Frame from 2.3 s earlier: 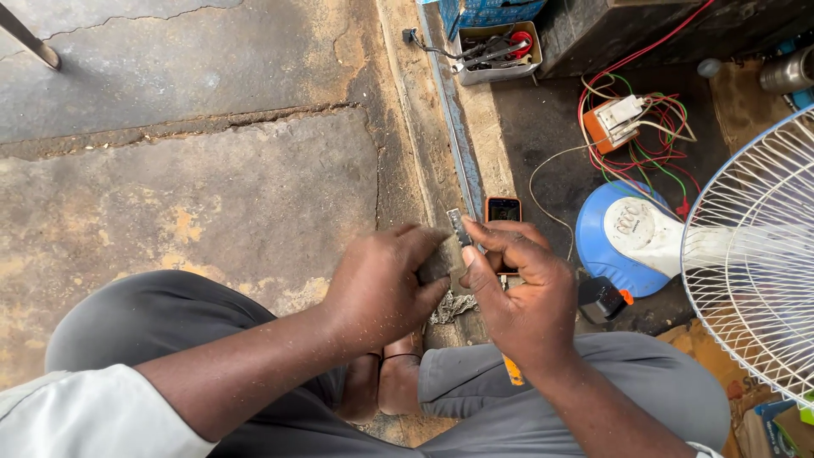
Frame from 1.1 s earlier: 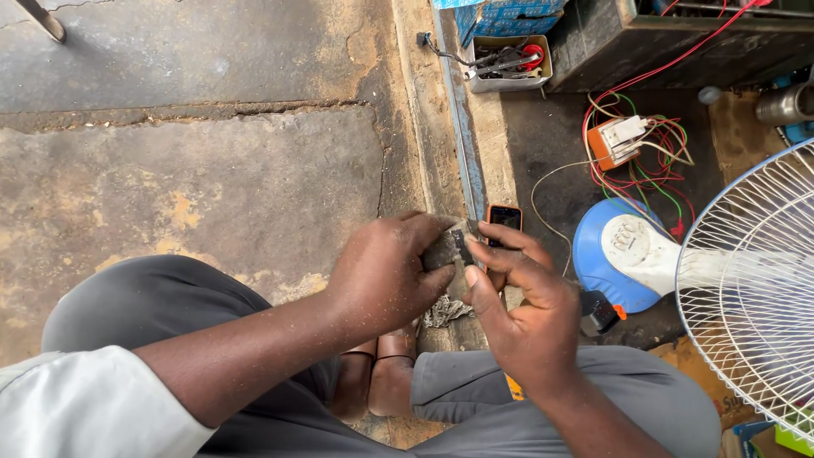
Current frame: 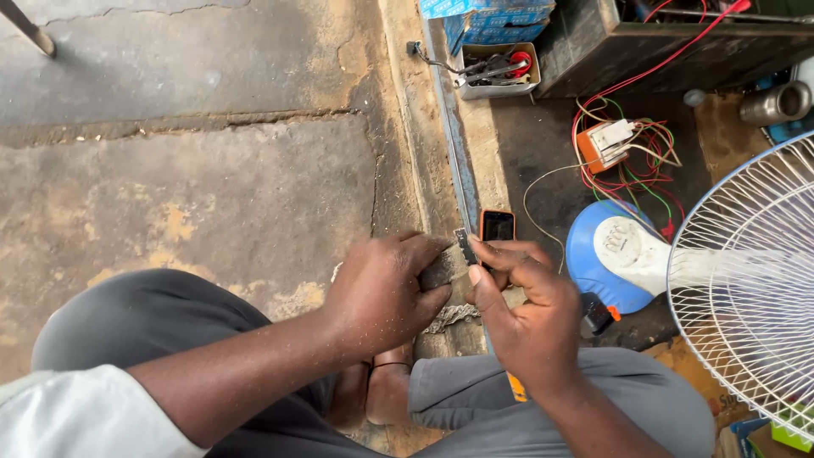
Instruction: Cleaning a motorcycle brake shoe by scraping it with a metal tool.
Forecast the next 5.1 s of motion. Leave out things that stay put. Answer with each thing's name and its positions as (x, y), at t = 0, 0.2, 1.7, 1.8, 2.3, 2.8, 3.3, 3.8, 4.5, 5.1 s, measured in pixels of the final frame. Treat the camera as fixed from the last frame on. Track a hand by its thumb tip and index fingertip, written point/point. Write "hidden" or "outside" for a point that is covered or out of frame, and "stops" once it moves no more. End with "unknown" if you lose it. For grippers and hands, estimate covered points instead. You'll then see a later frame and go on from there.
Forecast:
hacksaw blade with orange end: (468, 252) (458, 258) (469, 252) (459, 265) (460, 256) (472, 251) (472, 250) (473, 251) (462, 265) (468, 256)
left hand: (442, 288)/(437, 262) (441, 283)/(440, 253) (442, 289)/(441, 256) (439, 287)/(436, 261) (440, 292)/(435, 270) (442, 288)/(446, 253) (443, 288)/(444, 259) (441, 284)/(441, 252) (440, 280)/(443, 248) (438, 281)/(441, 243)

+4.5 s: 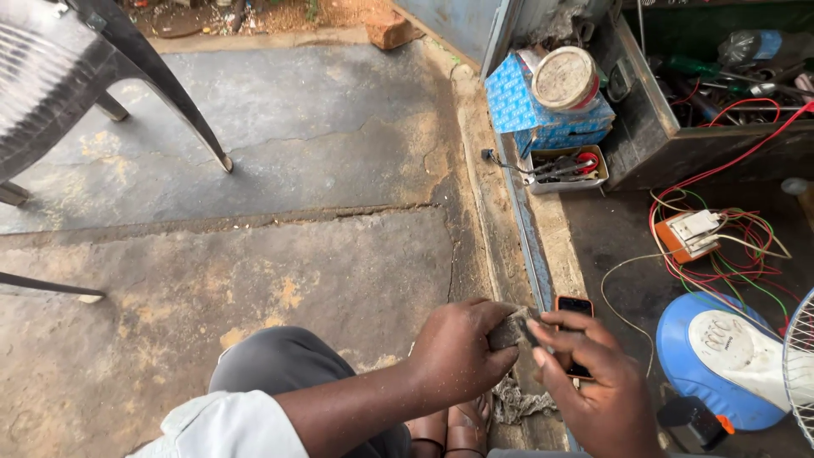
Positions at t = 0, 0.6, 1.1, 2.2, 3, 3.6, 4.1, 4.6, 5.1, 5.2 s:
hacksaw blade with orange end: (530, 336) (536, 328) (532, 328) (527, 323) (526, 323) (525, 311) (528, 318) (522, 325) (522, 325) (528, 312)
left hand: (510, 349)/(512, 318) (508, 349)/(510, 314) (509, 347)/(511, 315) (506, 344)/(509, 308) (497, 339)/(504, 302) stops
right hand: (543, 348)/(538, 322) (541, 351)/(535, 322) (538, 348)/(533, 316) (533, 345)/(528, 316) (530, 346)/(526, 316) (534, 337)/(529, 306) (530, 341)/(526, 310) (527, 344)/(523, 317) (530, 339)/(527, 309) (532, 338)/(530, 308)

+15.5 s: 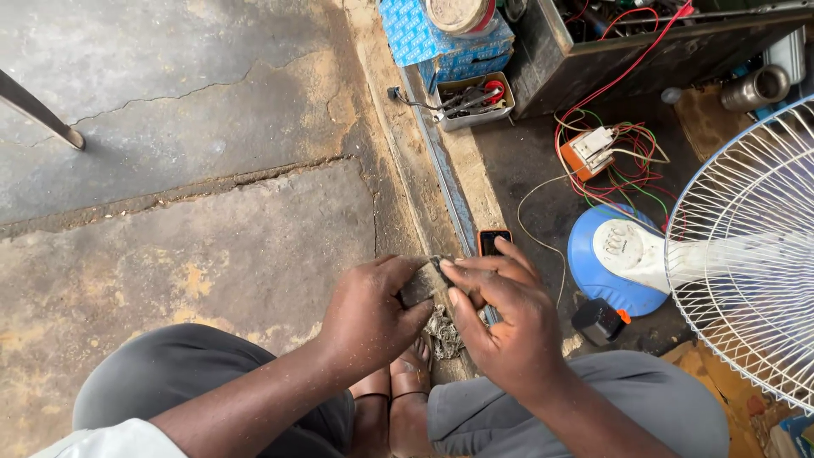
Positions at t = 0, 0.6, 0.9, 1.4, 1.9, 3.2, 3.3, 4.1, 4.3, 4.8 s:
hacksaw blade with orange end: (444, 276) (443, 274) (444, 270) (444, 272) (449, 264) (456, 260) (453, 262) (449, 269) (446, 266) (449, 275)

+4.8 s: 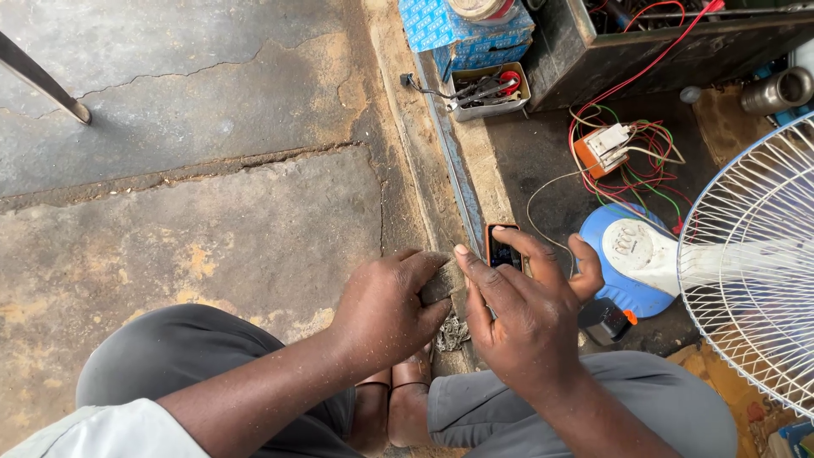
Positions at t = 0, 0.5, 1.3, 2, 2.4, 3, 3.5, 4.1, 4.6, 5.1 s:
hacksaw blade with orange end: (463, 268) (461, 256) (468, 250) (467, 253) (465, 255) (468, 254) (456, 255) (458, 256) (459, 257) (466, 254)

